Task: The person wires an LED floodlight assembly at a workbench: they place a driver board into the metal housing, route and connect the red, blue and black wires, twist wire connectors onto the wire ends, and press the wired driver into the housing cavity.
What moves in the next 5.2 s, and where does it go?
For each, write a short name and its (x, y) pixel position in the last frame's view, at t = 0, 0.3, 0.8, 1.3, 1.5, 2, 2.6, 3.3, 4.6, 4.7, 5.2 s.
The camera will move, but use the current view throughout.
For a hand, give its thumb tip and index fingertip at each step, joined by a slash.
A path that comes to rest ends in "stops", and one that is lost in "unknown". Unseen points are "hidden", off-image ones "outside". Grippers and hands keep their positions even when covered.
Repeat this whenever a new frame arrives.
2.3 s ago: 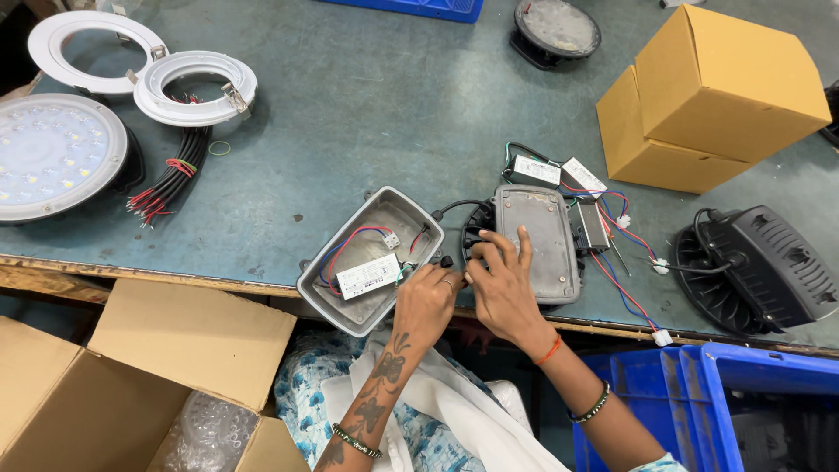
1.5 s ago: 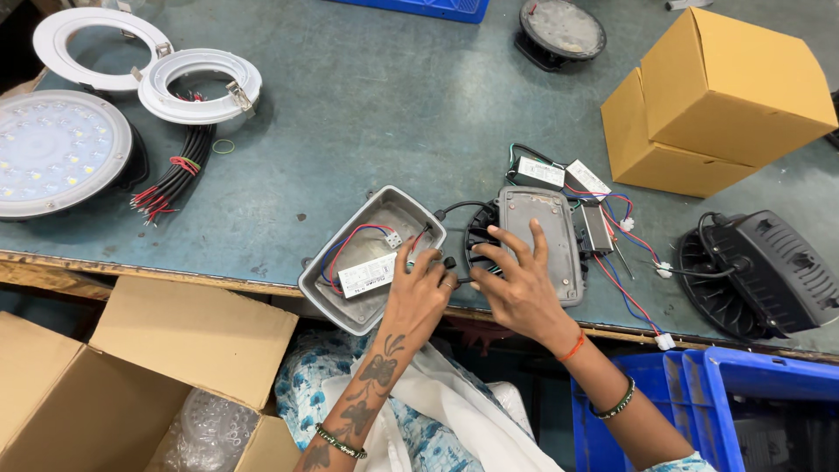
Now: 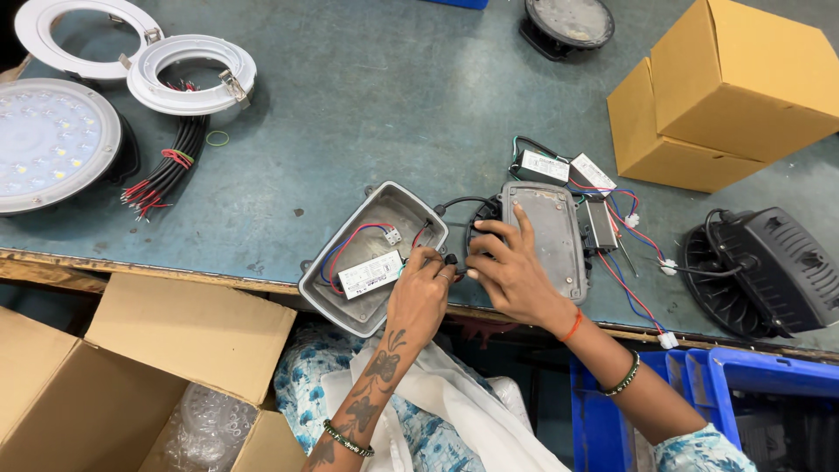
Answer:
black power cable with coloured wire ends: hidden hidden (465, 284) (486, 286) (486, 280) (482, 271) (459, 287) (440, 312) (435, 285) (437, 287) (439, 271)
left hand: (449, 278)/(450, 269) (449, 280)/(451, 270) (456, 292)/(460, 279) (483, 292)/(483, 283) (477, 285)/(478, 277) (472, 279)/(474, 263) (414, 316)/(406, 291) (444, 338)/(459, 345) (397, 289)/(387, 273) (398, 278)/(384, 254) (407, 277)/(403, 257)
right hand: (470, 275)/(468, 266) (461, 269)/(468, 268) (482, 287)/(482, 277) (495, 292)/(498, 288) (497, 286)/(504, 281) (508, 277)/(506, 260) (466, 300)/(471, 292) (447, 319)/(434, 327) (429, 282)/(428, 272) (430, 284)/(431, 275) (440, 276)/(441, 269)

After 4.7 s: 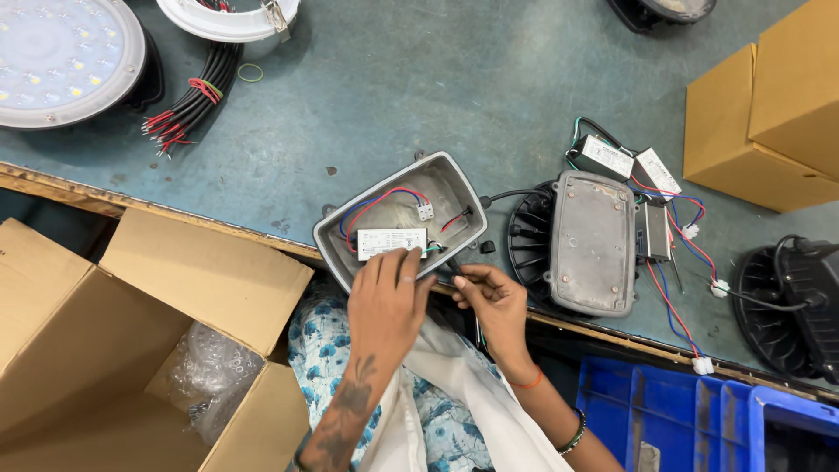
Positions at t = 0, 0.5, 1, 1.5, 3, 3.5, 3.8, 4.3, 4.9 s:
grey metal housing with LED driver: (399, 227) (405, 230) (407, 232) (407, 234) (408, 249) stops
black power cable with coloured wire ends: (465, 286) (473, 273) (488, 283) (476, 271) (477, 311) stops
left hand: (430, 278)/(419, 251) (439, 278)/(438, 254) (445, 277)/(441, 258) (446, 275)/(441, 256) (485, 333)/(490, 339) (471, 339)/(479, 348) (472, 341)/(473, 345) (475, 345)/(476, 341) (480, 356)/(477, 363)
right hand: (459, 281)/(460, 270) (473, 278)/(475, 270) (481, 280)/(489, 269) (475, 274)/(475, 268) (475, 299)/(466, 299) (473, 295)/(459, 306) (470, 293)/(457, 304) (471, 290)/(456, 298) (468, 289)/(452, 297)

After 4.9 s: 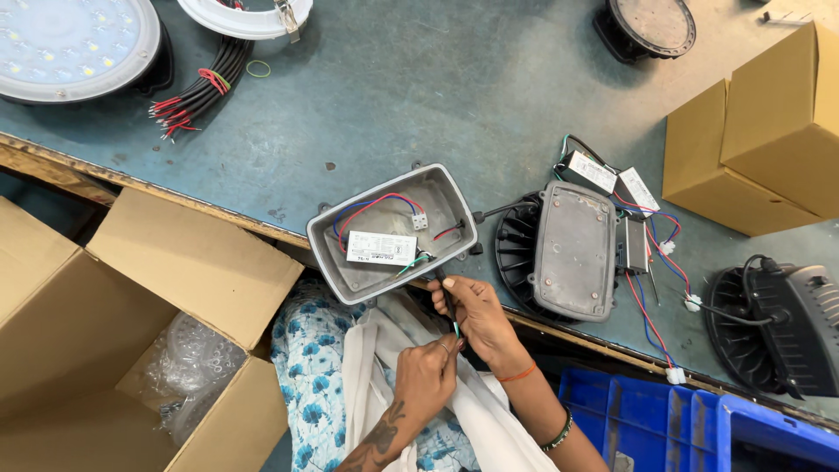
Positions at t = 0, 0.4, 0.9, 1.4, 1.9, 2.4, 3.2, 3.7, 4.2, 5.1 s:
small black cable gland nut: (476, 249) (476, 249) (494, 271) (514, 295) (537, 322) (523, 322) (524, 322) (519, 321) (517, 322) (500, 318)
black power cable with coloured wire ends: (450, 303) (451, 300) (462, 309) (452, 295) (503, 315) (509, 320) (506, 322) (508, 318) (508, 321) (484, 315)
left hand: (455, 346)/(452, 353) (450, 338)/(449, 338) (419, 288)/(448, 250) (456, 348)/(468, 337) (503, 318)/(508, 314) (504, 322)/(506, 321) (501, 323)/(498, 328) (507, 323)/(503, 316) (485, 327)/(506, 316) (463, 312)/(477, 305)
right hand: (448, 281)/(432, 289) (453, 283)/(437, 283) (482, 277)/(479, 254) (495, 287)/(494, 271) (539, 333)/(543, 316) (527, 320)/(525, 313) (531, 331)/(527, 312) (525, 333)/(522, 314) (520, 334)/(521, 315) (498, 327)/(503, 314)

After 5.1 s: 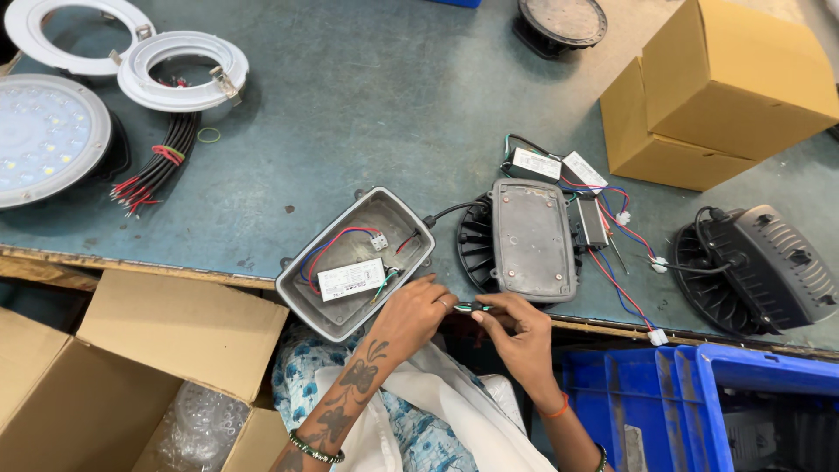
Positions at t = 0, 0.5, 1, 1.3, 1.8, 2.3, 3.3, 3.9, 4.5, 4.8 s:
grey metal housing with LED driver: (355, 264) (355, 264) (357, 255) (365, 254) (368, 252) (369, 252) (364, 252) stops
small black cable gland nut: (477, 307) (452, 307) (450, 295) (462, 282) (465, 274) (437, 264) (423, 258) (419, 258) (416, 268) (426, 241)
black power cable with coloured wire ends: (460, 307) (448, 305) (441, 286) (450, 275) (451, 269) (451, 271) (445, 271) (439, 272) (442, 279) (450, 265)
left hand: (441, 309)/(453, 299) (431, 305)/(443, 275) (395, 289)/(395, 262) (407, 281)/(407, 256) (408, 277)/(409, 254) (404, 278)/(409, 255) (395, 280)/(400, 257) (388, 282)/(397, 257) (394, 284)/(397, 258) (395, 292)/(393, 260)
right hand: (476, 316)/(478, 303) (452, 314)/(458, 298) (440, 305)/(447, 286) (450, 289)/(464, 261) (458, 279)/(470, 269) (434, 275)/(449, 261) (419, 267)/(432, 261) (414, 264)/(424, 259) (420, 283)/(425, 261) (477, 312)/(468, 298)

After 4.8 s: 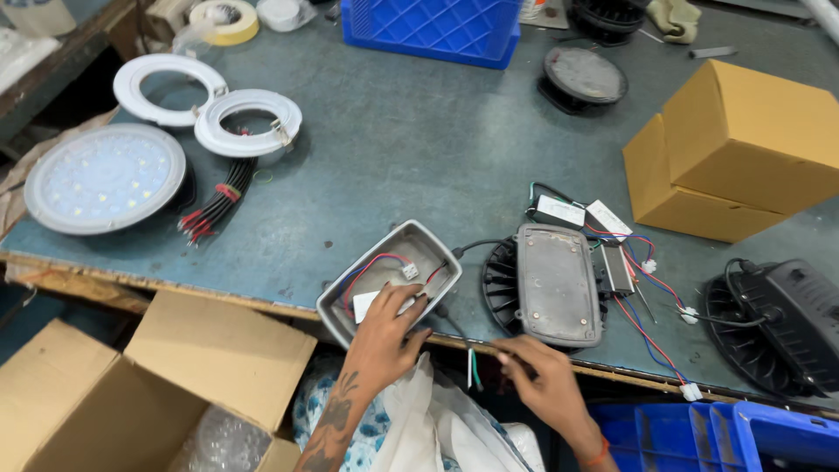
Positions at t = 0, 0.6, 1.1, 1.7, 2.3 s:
grey metal housing with LED driver: (389, 287) (381, 273) (395, 257) stops
black finned floodlight with grey plate: (549, 285) (536, 263) (539, 238) stops
left hand: (423, 332)/(423, 300) (433, 305)/(435, 273) (451, 327)/(456, 302) (467, 325)/(449, 285) (452, 341)/(441, 307)
right hand: (503, 357)/(494, 343) (553, 318)/(546, 280) (627, 283)/(630, 269) (605, 262)/(595, 266) (625, 271)/(620, 270)

